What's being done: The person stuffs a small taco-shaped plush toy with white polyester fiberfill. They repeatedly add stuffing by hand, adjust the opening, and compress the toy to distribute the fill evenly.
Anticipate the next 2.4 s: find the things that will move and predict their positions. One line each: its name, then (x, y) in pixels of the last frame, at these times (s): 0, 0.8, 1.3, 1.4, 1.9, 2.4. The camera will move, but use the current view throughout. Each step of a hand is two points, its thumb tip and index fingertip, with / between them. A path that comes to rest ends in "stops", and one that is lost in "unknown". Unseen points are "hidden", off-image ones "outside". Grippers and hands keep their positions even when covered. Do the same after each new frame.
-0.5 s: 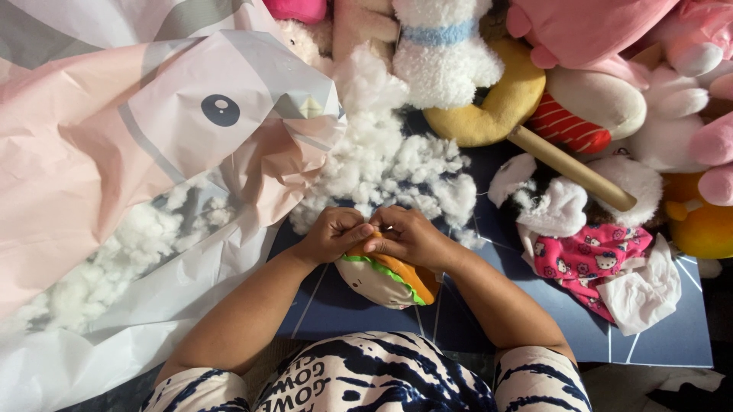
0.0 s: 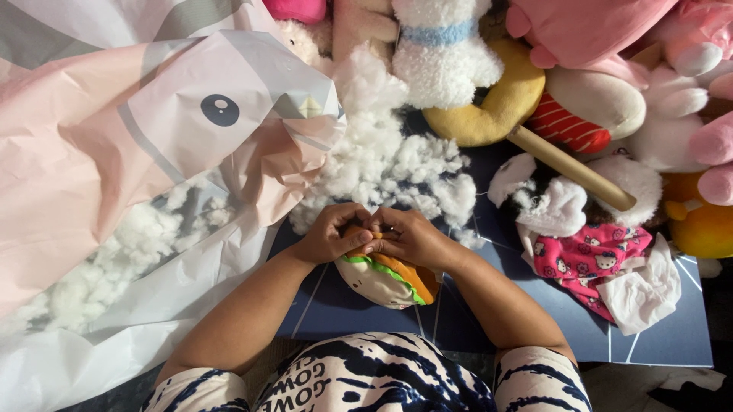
taco-shaped plush toy: (387, 275) (387, 277) (385, 274) (385, 274) (388, 272) (400, 265)
left hand: (374, 230)/(367, 234) (367, 226)/(363, 239) (364, 215)/(352, 243) (363, 218)/(351, 244) (374, 235)/(356, 249) (362, 252)/(383, 221)
right hand: (364, 248)/(374, 235) (360, 265)/(375, 251) (368, 260)/(368, 233) (364, 264)/(368, 236) (378, 226)/(374, 238) (386, 214)/(386, 234)

